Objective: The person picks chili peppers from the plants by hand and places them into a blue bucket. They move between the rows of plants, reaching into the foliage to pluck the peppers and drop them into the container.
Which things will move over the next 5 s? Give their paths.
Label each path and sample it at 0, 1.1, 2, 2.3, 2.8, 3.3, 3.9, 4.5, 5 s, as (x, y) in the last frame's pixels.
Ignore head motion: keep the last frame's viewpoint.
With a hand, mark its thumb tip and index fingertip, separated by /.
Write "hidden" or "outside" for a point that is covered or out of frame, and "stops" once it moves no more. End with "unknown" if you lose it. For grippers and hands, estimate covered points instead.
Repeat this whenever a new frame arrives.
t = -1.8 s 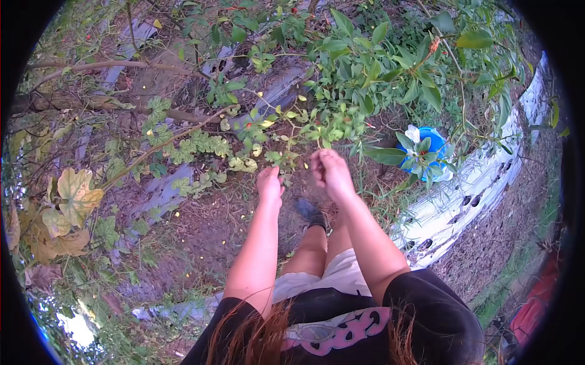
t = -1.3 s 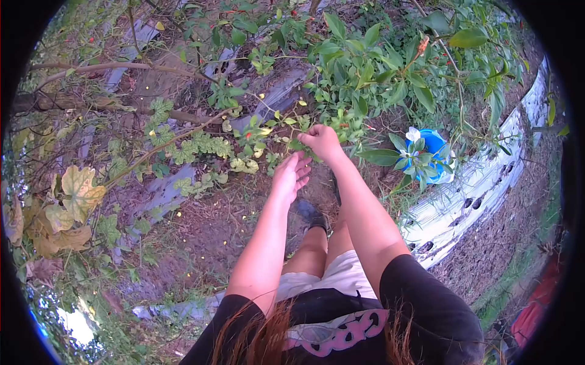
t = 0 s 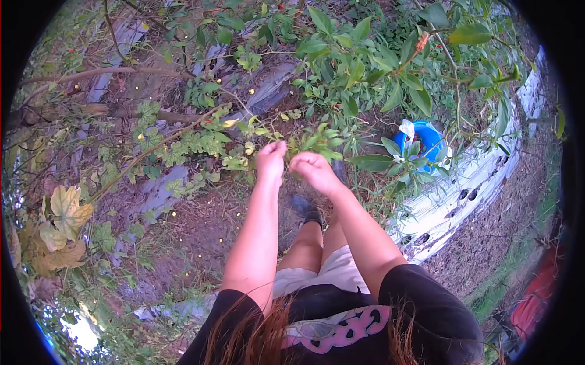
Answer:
thin chili branch with yellow-green leaves: (302, 144) (287, 164) (257, 149) stops
handful of red chili peppers: hidden hidden hidden hidden hidden (359, 120) (231, 98) hidden hidden
left hand: (283, 142)/(283, 144) (279, 156)/(285, 161) (303, 177)/(304, 174) (294, 189)/(295, 187) (281, 226)/(282, 224) (273, 242)/(274, 240) (247, 278)/(249, 274) (234, 302)/(235, 296) (232, 295)/(233, 290)
right hand: (293, 166)/(288, 169) (306, 168)/(307, 167) (366, 130)/(365, 123) (355, 128)/(356, 126) (362, 130)/(356, 130) (361, 113)/(353, 106) (226, 69)/(215, 76) (57, 105)/(69, 101) (71, 109)/(93, 101)

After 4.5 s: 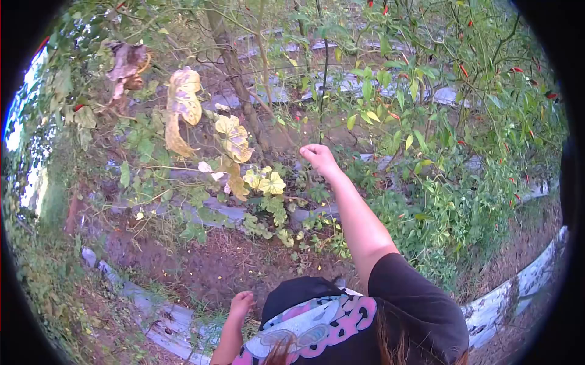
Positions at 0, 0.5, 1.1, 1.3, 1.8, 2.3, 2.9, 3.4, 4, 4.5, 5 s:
long chili branch with red peppers: hidden hidden hidden hidden hidden hidden hidden hidden (473, 48) (444, 156) (337, 92)
handful of red chili peppers: hidden hidden hidden hidden hidden hidden (401, 166) (420, 278) (418, 316) (454, 345) (438, 336)
left hand: (252, 295)/(252, 293) (253, 291)/(254, 290) (257, 270)/(258, 268) (257, 270)/(258, 268) (291, 250)/(293, 241) (382, 90)/(387, 99) (376, 94)/(379, 106) unknown
right hand: (302, 150)/(301, 152) (320, 170)/(322, 173) (418, 101)/(420, 95) (415, 0)/(416, 4) (358, 23)/(384, 29) (399, 99)/(406, 100) (420, 158)/(421, 172) (431, 271)/(423, 277) (435, 311)/(425, 313) (478, 339)/(467, 340) (452, 335)/(450, 333)

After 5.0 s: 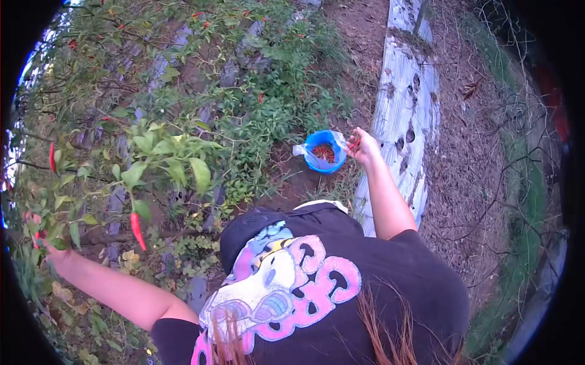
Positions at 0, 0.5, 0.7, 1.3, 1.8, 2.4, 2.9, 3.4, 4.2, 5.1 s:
long chili branch with red peppers: (59, 219) (66, 224) (54, 203) (47, 221) (45, 217) (39, 223) (41, 230) (44, 230) stops
handful of red chili peppers: (354, 144) (320, 150) (320, 150) hidden hidden hidden hidden hidden hidden hidden
red chili pepper: (23, 173) (23, 173) (23, 173) (23, 173) (23, 173) (23, 173) (23, 176) (27, 173) (31, 182) (60, 196)
left hand: (31, 231)/(29, 218) (38, 223)/(37, 209) (39, 205)/(39, 193) (45, 220)/(44, 209) (43, 216)/(43, 204) (39, 218)/(39, 208) (42, 226)/(42, 215) (43, 225)/(44, 213) (46, 228)/(47, 217) (46, 229)/(46, 220)
right hand: (358, 128)/(353, 130) (334, 109)/(337, 112) (289, 87)/(285, 87) (94, 187)/(91, 183) (93, 180)/(90, 177) (69, 164)/(64, 167) (25, 195)/(33, 192) (28, 190)/(35, 186) (30, 191)/(36, 193) (50, 206)/(50, 211)

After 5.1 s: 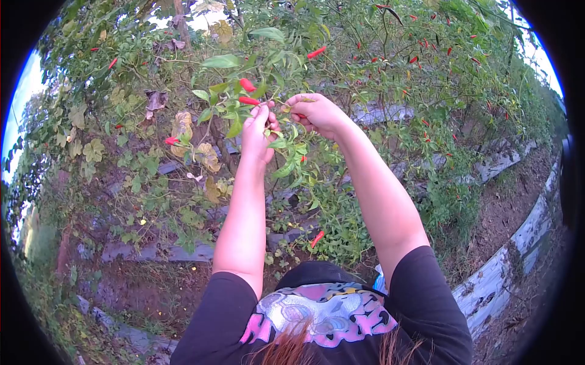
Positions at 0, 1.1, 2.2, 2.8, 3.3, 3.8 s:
long chili branch with red peppers: (266, 108) (260, 112) (269, 110) (267, 116) (263, 111) (278, 103)
red chili pepper: (304, 159) (304, 159) hidden hidden (327, 196) (331, 192)
right hand: (292, 110)/(286, 109) (299, 78)/(301, 77) (322, 161)/(322, 158) (333, 167)/(338, 162) (326, 184)/(326, 182) (327, 177)/(325, 176)

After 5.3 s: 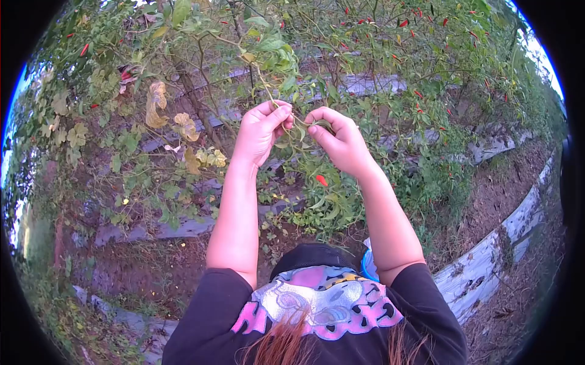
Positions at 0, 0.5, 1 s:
long chili branch with red peppers: (261, 78) (257, 81) (280, 77)
red chili pepper: hidden (378, 162) (358, 149)
left hand: (285, 108)/(288, 106) (274, 88)/(276, 91) (298, 83)/(298, 87)
right hand: (310, 130)/(308, 123) (380, 138)/(377, 137) (336, 148)/(345, 149)

